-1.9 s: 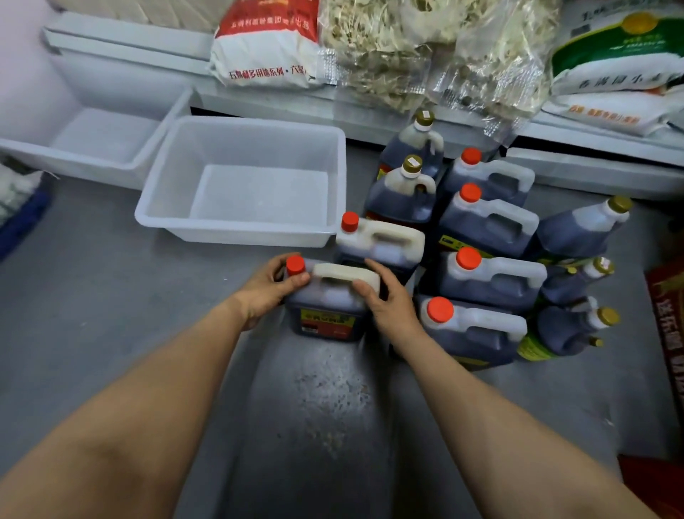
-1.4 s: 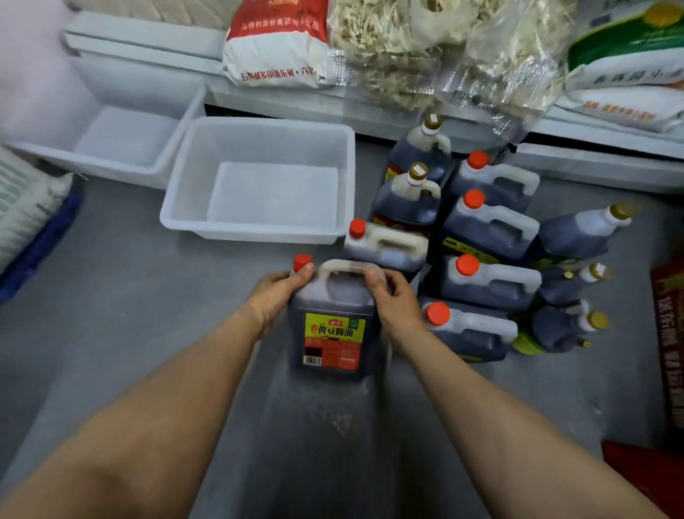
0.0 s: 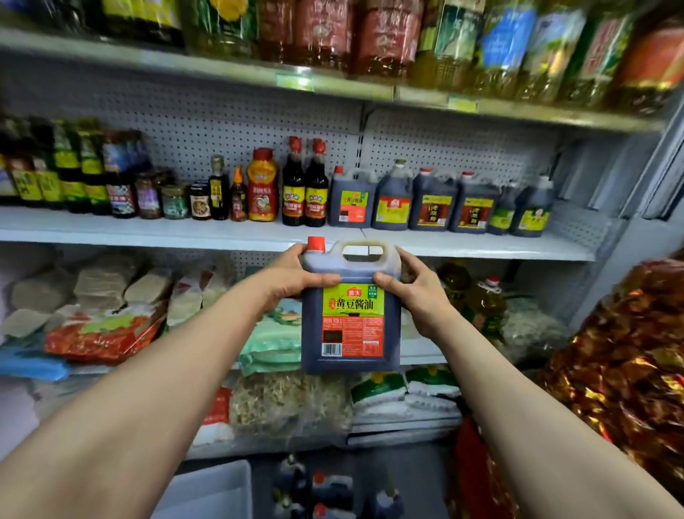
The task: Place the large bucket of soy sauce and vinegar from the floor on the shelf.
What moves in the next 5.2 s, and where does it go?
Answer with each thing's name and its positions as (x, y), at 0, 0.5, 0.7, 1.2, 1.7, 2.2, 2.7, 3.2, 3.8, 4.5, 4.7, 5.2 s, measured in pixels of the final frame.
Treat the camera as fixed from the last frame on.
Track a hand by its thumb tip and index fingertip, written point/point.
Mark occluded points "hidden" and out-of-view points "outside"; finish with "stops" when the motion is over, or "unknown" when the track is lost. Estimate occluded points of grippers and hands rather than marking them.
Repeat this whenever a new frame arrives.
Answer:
red-capped rectangular soy sauce jug: (352, 308) (380, 248) (374, 222) (357, 214) (357, 214) (355, 208) stops
left hand: (342, 280)/(323, 251) (378, 233)/(361, 208) (374, 213)/(355, 186) (355, 207)/(343, 182) (350, 210)/(336, 180) (350, 205)/(336, 176) (347, 203)/(334, 176) (344, 215)/(329, 194) (313, 259)/(298, 238) (243, 414)/(229, 391) (234, 462)/(216, 439) outside
right hand: (372, 277)/(386, 249) (402, 224)/(405, 202) (395, 209)/(400, 183) (372, 206)/(379, 187) (364, 224)/(376, 219) (362, 217)/(372, 216) (360, 216)/(371, 214) (377, 218)/(386, 201) (356, 255)/(356, 229) (304, 402)/(316, 376) (301, 446)/(312, 422) outside

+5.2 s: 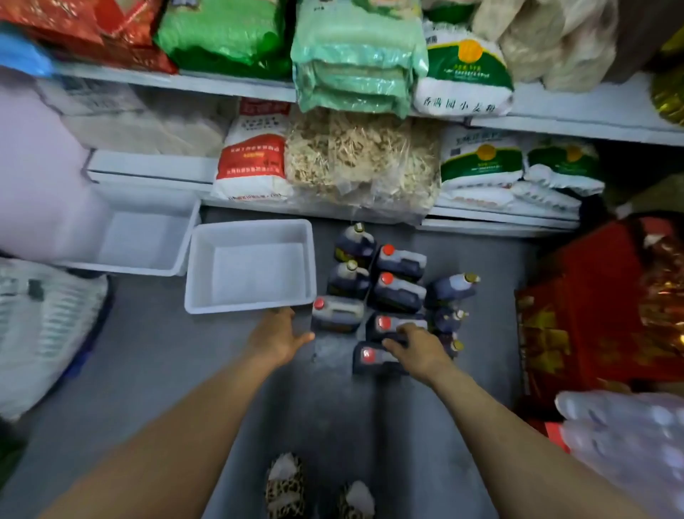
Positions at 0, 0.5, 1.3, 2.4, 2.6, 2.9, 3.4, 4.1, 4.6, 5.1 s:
red-capped rectangular soy sauce jug: (338, 315) (333, 327) (333, 329) (333, 307) (350, 249) hidden hidden hidden outside outside
left hand: (312, 334)/(289, 315) (321, 319)/(311, 303) (322, 306)/(317, 293) (310, 267)/(304, 262) (316, 199)/(306, 195) outside unknown
right hand: (383, 342)/(397, 338) (352, 317)/(363, 311) (347, 310)/(351, 306) (357, 275)/(369, 273) (383, 209)/(399, 211) outside unknown

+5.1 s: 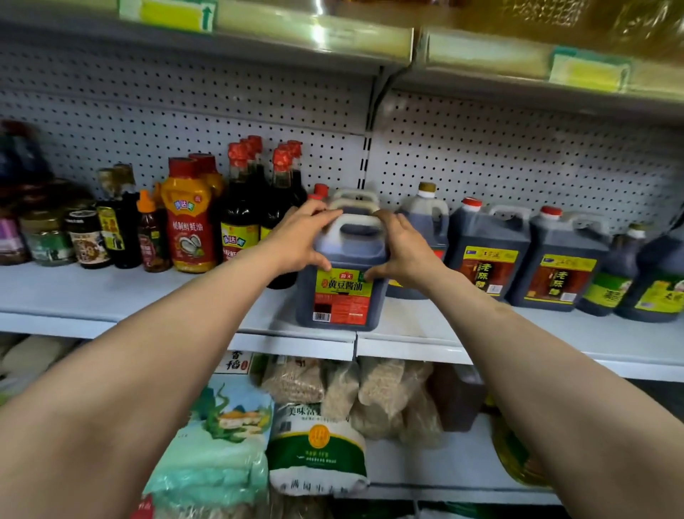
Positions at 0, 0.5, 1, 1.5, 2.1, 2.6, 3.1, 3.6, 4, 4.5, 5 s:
red-capped rectangular soy sauce jug: (354, 207) (352, 205) (351, 203) (351, 201) (347, 192) (348, 191) (350, 197) stops
red-capped rectangular soy sauce jug: (344, 276) (343, 275) (344, 274) (343, 272) (338, 257) stops
left hand: (331, 270)/(337, 210) (329, 269)/(346, 200) (325, 279)/(343, 205) (326, 272)/(343, 200) (326, 256)/(338, 190) (325, 255)/(337, 189) (319, 266)/(311, 216) (249, 398)/(247, 341) outside/(150, 500) outside outside
right hand: (365, 280)/(376, 214) (362, 282)/(368, 205) (361, 288)/(368, 208) (362, 282)/(368, 203) (355, 262)/(360, 195) (353, 260)/(361, 194) (364, 269)/(372, 216) (325, 399)/(324, 330) outside/(240, 501) outside outside

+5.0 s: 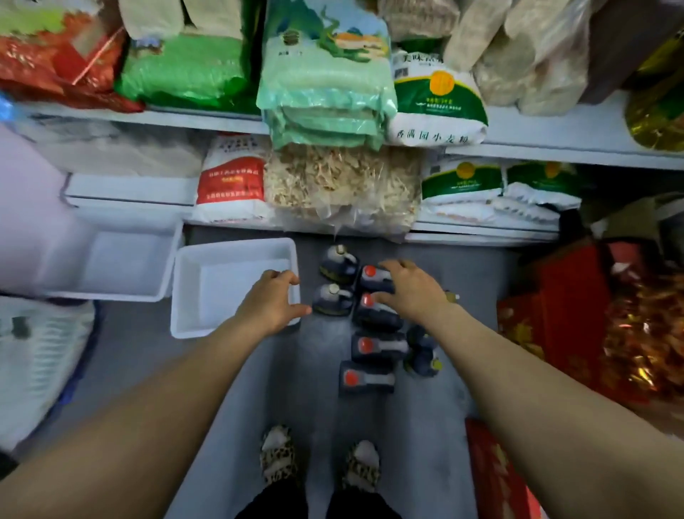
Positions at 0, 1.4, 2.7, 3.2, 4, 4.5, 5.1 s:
gold-capped rounded soy sauce jug: (332, 300) (327, 298) (367, 197) hidden outside outside outside
left hand: (311, 309)/(295, 280) (328, 286)/(321, 274) (370, 160)/(351, 148) unknown
right hand: (372, 294)/(383, 265) (334, 285)/(341, 283) (382, 135)/(407, 171) unknown

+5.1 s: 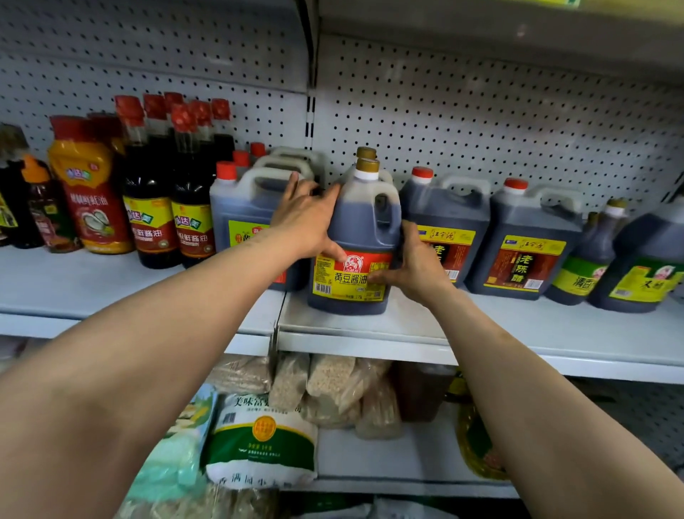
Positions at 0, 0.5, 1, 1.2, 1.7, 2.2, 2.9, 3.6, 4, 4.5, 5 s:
left hand: (351, 260)/(334, 179) (343, 255)/(326, 183) (246, 340)/(258, 287) (166, 404)/(194, 337) outside outside outside outside outside outside outside
right hand: (366, 279)/(392, 229) (369, 280)/(405, 237) (325, 367)/(357, 294) (267, 431)/(300, 344) outside outside/(72, 494) outside outside outside outside outside

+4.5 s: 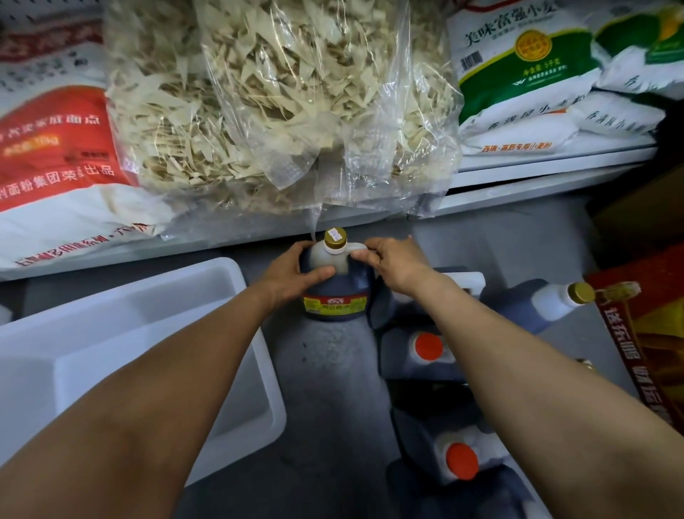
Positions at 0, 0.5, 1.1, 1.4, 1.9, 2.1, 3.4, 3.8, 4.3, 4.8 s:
gold-capped rounded soy sauce jug: (337, 278) (312, 236) hidden hidden hidden hidden hidden hidden hidden hidden
left hand: (333, 269)/(317, 243) (305, 186)/(274, 144) unknown
right hand: (353, 248)/(361, 257) (375, 133)/(380, 176) unknown

